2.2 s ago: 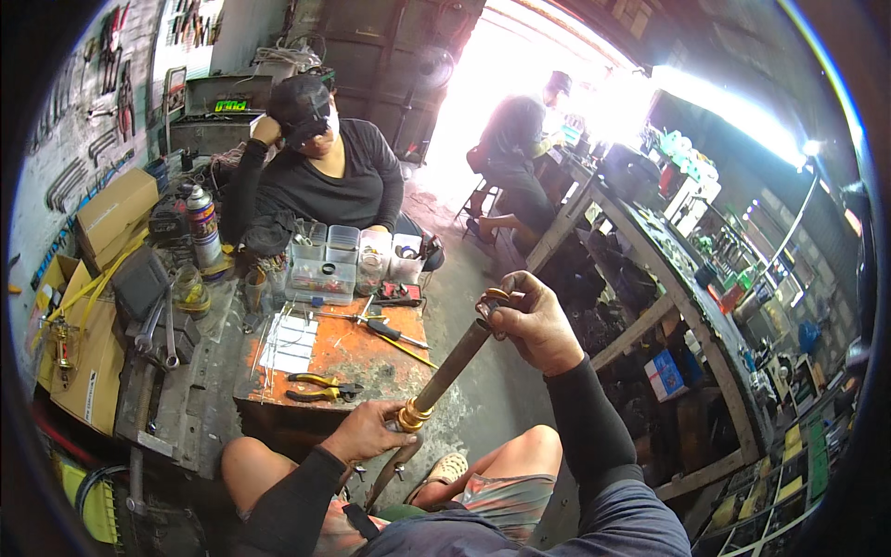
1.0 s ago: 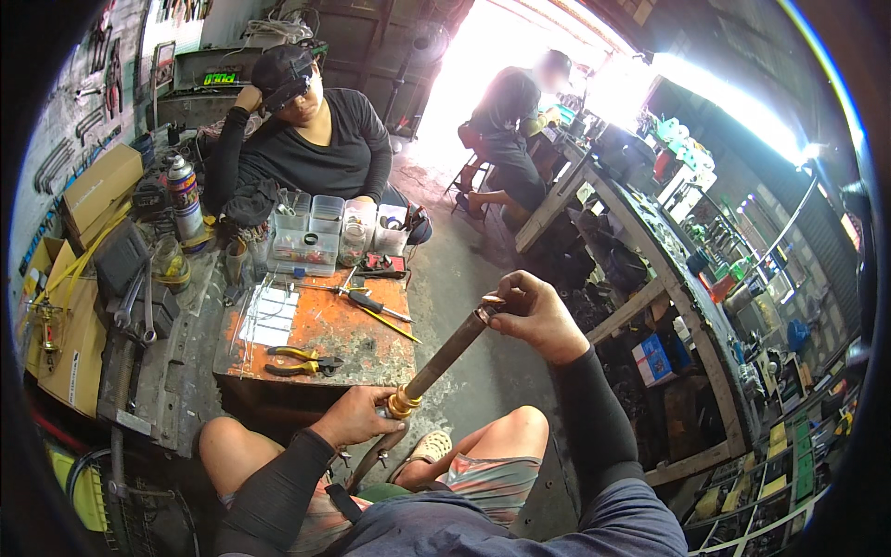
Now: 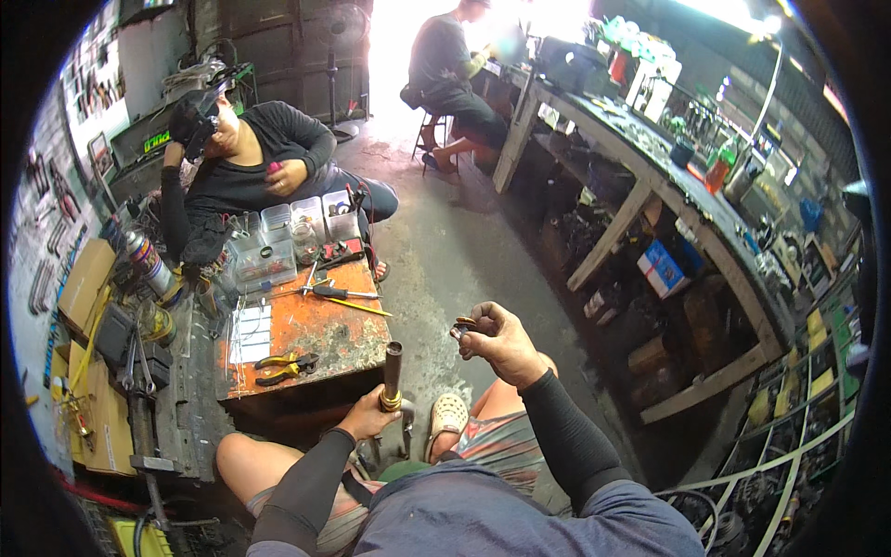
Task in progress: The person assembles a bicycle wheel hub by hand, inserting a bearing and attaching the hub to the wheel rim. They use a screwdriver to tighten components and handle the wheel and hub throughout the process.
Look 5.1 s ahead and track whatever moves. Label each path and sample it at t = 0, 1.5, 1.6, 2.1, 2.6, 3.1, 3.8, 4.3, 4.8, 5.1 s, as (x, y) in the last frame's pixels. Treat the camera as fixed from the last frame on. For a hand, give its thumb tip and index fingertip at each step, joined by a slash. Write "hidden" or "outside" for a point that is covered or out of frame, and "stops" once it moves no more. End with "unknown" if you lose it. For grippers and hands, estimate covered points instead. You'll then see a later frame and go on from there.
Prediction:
gold headset top cap: (465, 322) (417, 404) (416, 405) (409, 414) (406, 417) stops
silver spacer ring: (457, 333) (405, 409) (404, 407) (399, 417) (396, 418) (394, 416) (390, 418) stops
right hand: (465, 335)/(469, 320) (416, 397)/(409, 392) (416, 398)/(407, 393) (411, 407)/(400, 404) (408, 411)/(401, 407) (409, 411)/(401, 402) (405, 417)/(397, 405) stops

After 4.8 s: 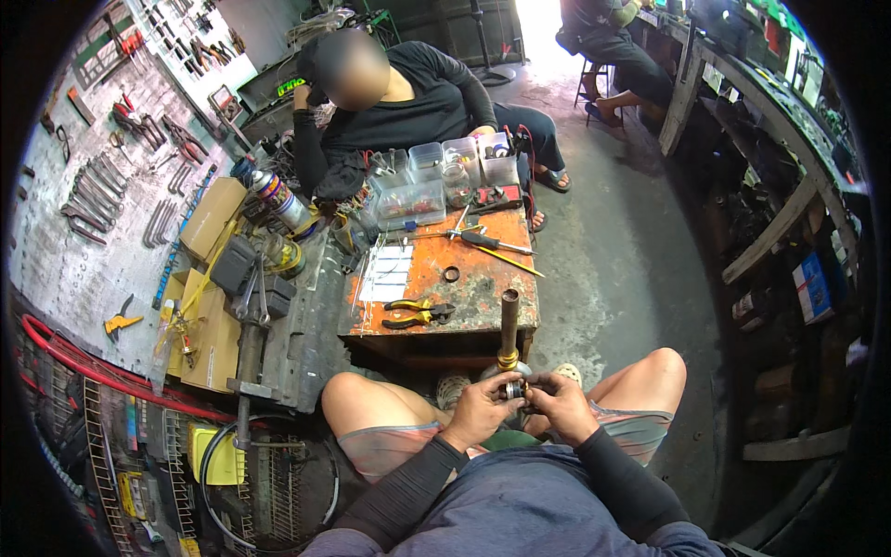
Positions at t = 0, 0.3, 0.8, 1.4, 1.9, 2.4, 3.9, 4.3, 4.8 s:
dark metal spacer ring: (451, 274) (451, 274) (451, 274) (451, 274) (469, 276) (548, 267) (522, 293) stops
left hand: (519, 401)/(520, 376) (518, 401)/(517, 375) (515, 402)/(512, 372) (513, 387)/(512, 363) (521, 390)/(519, 365) (519, 393)/(518, 371) (503, 382)/(512, 368) (503, 396)/(513, 376) (510, 394)/(514, 375)
right hand: (527, 392)/(523, 382) (525, 392)/(523, 380) (521, 393)/(521, 380) (527, 285)/(526, 275) (475, 275)/(471, 271) (549, 281)/(541, 271) (521, 390)/(518, 368) (517, 401)/(510, 374) (524, 399)/(521, 372)

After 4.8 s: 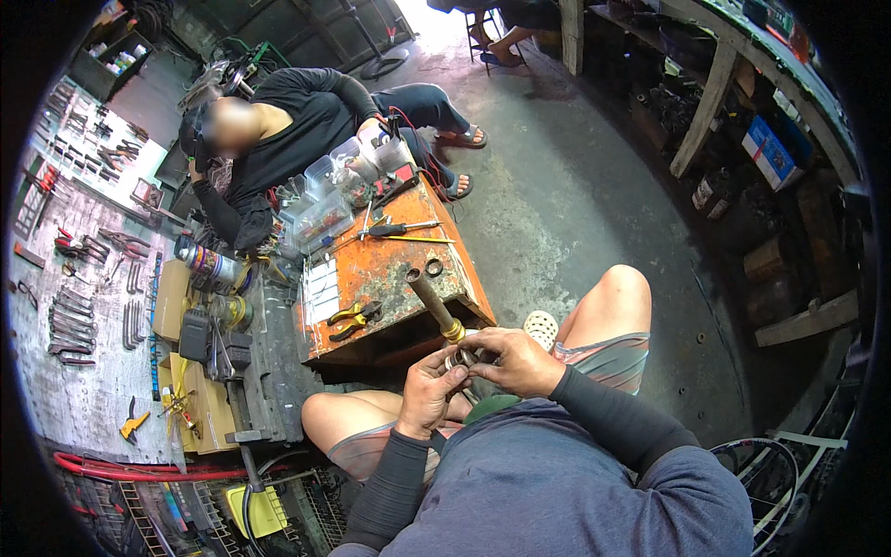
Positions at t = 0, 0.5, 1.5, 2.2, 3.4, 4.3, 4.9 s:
gold headset top cap: (471, 356) (486, 338) (495, 330) (496, 331) (502, 327) (502, 327) (485, 353)
silver spacer ring: (457, 361) (454, 359) (388, 271) (403, 275) (414, 292) (445, 322) (451, 326)
left hand: (460, 367)/(462, 346) (465, 361)/(459, 345) (398, 271)/(382, 260) (415, 276)/(400, 265) (424, 298)/(423, 283) (435, 330)/(427, 318) (482, 370)/(475, 346)
right hand: (472, 368)/(460, 343) (482, 343)/(470, 333) (494, 338)/(482, 322) (496, 338)/(485, 324) (503, 333)/(494, 318) (503, 334)/(492, 320) (483, 364)/(471, 347)

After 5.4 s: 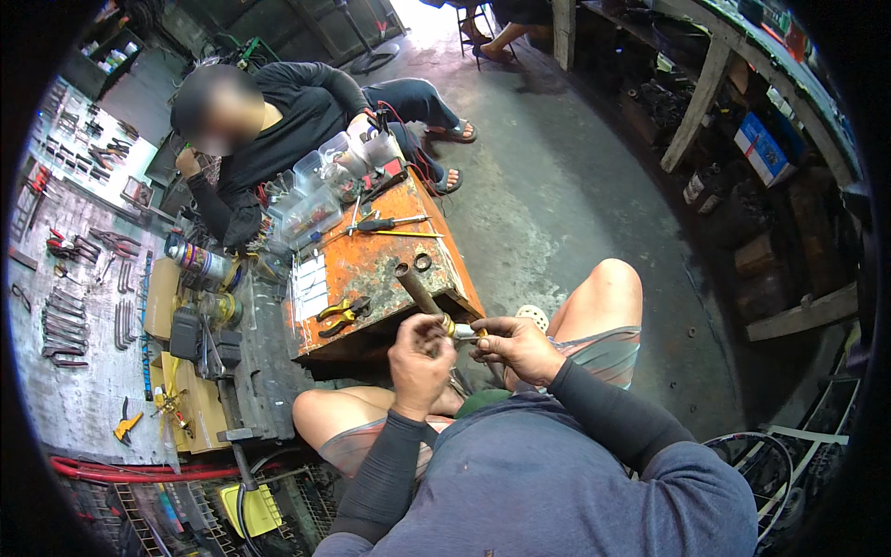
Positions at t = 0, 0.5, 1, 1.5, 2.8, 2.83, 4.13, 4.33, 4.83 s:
gold headset top cap: (482, 334) (478, 335) (483, 335) (485, 335) (489, 287) (490, 284) (515, 275) (498, 278) (503, 283)
left hand: (447, 337)/(435, 315) (405, 276)/(394, 264) (410, 278)/(397, 260) (412, 287)/(409, 274) (430, 314)/(424, 305) (424, 310)/(420, 299) (426, 271)/(421, 243) (424, 267)/(418, 244) (446, 253)/(431, 243)
right hand: (480, 340)/(470, 327) (479, 339)/(468, 327) (484, 341)/(472, 328) (483, 342)/(473, 330) (489, 291)/(483, 276) (489, 290)/(484, 276) (513, 280)/(509, 269) (497, 287)/(493, 273) (506, 291)/(501, 277)

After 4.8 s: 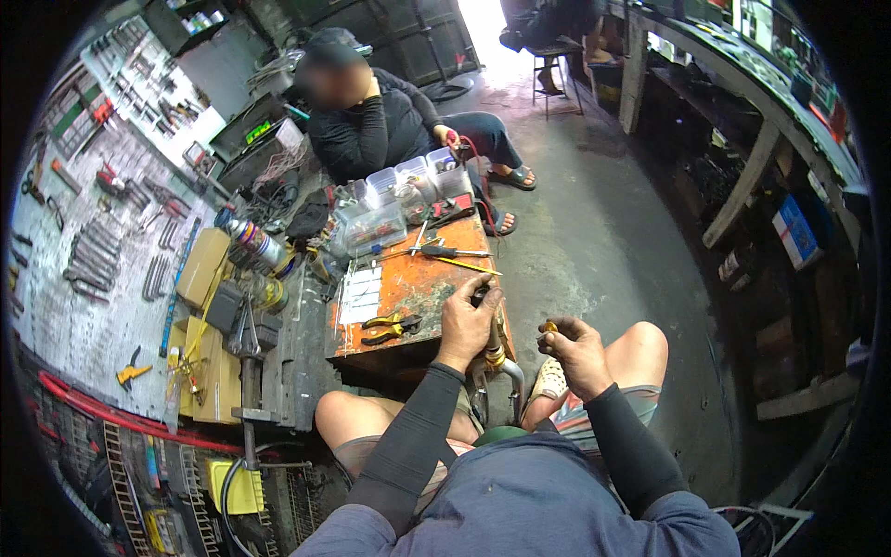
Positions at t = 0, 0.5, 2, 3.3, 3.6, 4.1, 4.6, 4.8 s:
bicycle fork with rusty steerer tube and gold collar: (493, 348) (494, 347) (489, 378) (540, 373) hidden hidden hidden hidden
gold headset top cap: (548, 327) (544, 329) (544, 340) (447, 299) stops
dark metal spacer ring: (480, 292) (481, 293) (485, 369) hidden hidden hidden hidden hidden
left hand: (501, 290)/(488, 279) (492, 282)/(494, 285) (509, 363)/(503, 366) (568, 365)/(558, 357) (564, 366)/(553, 364) (560, 365)/(556, 358) (561, 369)/(559, 358) (556, 371)/(553, 364)
right hand: (548, 336)/(545, 322) (544, 337)/(541, 325) (544, 345)/(541, 334) (547, 366)/(535, 351) (558, 358)/(542, 347) (541, 367)/(529, 356) (534, 373)/(536, 357) (535, 378)/(523, 349)

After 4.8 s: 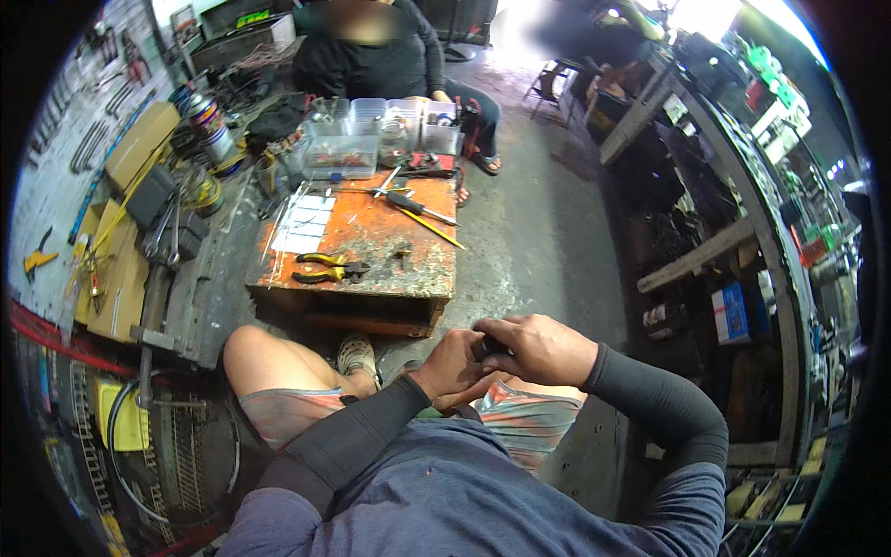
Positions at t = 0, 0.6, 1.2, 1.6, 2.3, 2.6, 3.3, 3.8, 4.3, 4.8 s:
bicycle fork with rusty steerer tube and gold collar: hidden hidden (412, 342) (422, 334) (425, 338) (430, 339) (418, 342) stops
gold headset top cap: (401, 253) (401, 253) (395, 258) (449, 263) (425, 308) (430, 309) (426, 293) hidden hidden hidden
dark metal spacer ring: hidden hidden (410, 329) (423, 318) (430, 317) (437, 316) hidden hidden hidden hidden
left hand: (499, 365)/(495, 356) (482, 368)/(485, 359) (437, 333)/(439, 328) (448, 327)/(447, 313) (457, 323)/(452, 308) (455, 324)/(451, 314) (430, 316)/(437, 296) (426, 330)/(428, 313) (420, 334)/(422, 318) (430, 332)/(428, 321)
right hand: (488, 368)/(480, 335) (431, 368)/(434, 332) (398, 263)/(406, 244) (444, 274)/(450, 254) (445, 319)/(428, 304) (436, 311)/(444, 301) (433, 295)/(443, 286) (422, 302)/(434, 290) (415, 300)/(426, 292) (430, 306)/(441, 297)

